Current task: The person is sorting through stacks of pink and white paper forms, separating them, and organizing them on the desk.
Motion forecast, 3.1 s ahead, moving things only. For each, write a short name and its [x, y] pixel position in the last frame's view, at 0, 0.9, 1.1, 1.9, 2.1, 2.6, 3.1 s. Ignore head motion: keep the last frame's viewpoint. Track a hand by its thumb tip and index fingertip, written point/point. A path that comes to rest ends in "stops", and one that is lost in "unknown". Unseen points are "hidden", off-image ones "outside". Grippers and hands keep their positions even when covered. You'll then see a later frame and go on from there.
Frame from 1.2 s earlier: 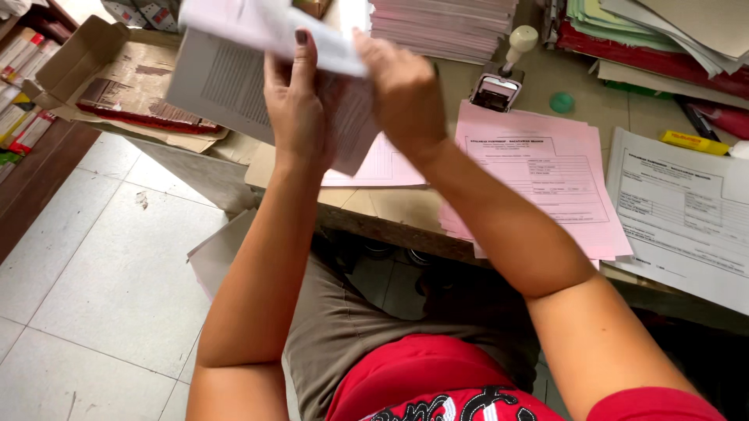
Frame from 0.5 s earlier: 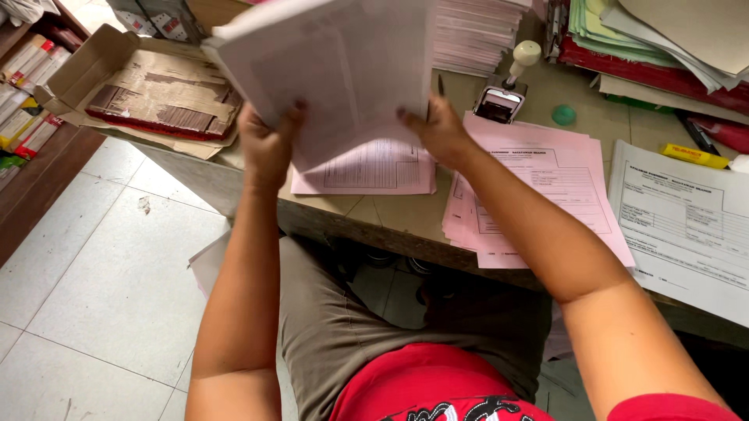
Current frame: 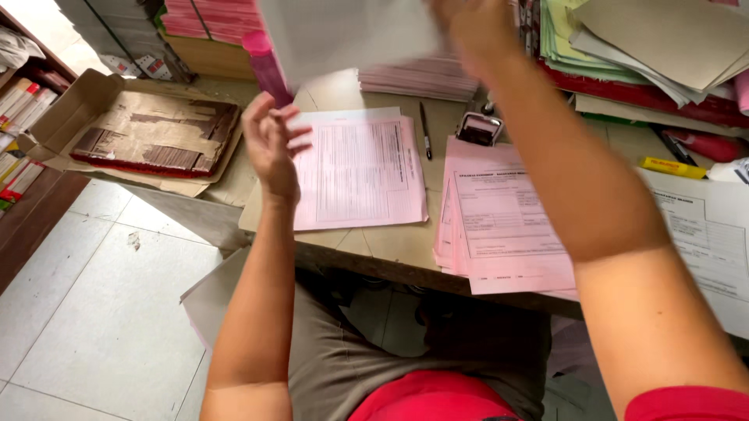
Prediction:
thin set of pink forms: [358, 172] [358, 172] [358, 172] [354, 171] [352, 169] [342, 165] [360, 206]
black pen: [425, 130] [425, 130] [425, 130] [425, 130] [425, 130] [421, 109] [418, 92]
left hand: [270, 110]/[266, 96] [330, 155]/[327, 145] [353, 167]/[341, 140] [361, 170]/[342, 133] [346, 155]/[332, 110] [304, 164]/[294, 148] [348, 214]/[330, 179]
right hand: [406, 44]/[403, 34] [424, 1]/[431, 9] outside/[445, 10] [400, 144]/[392, 109] [394, 144]/[375, 126] [414, 131]/[406, 107] [430, 116]/[405, 111]

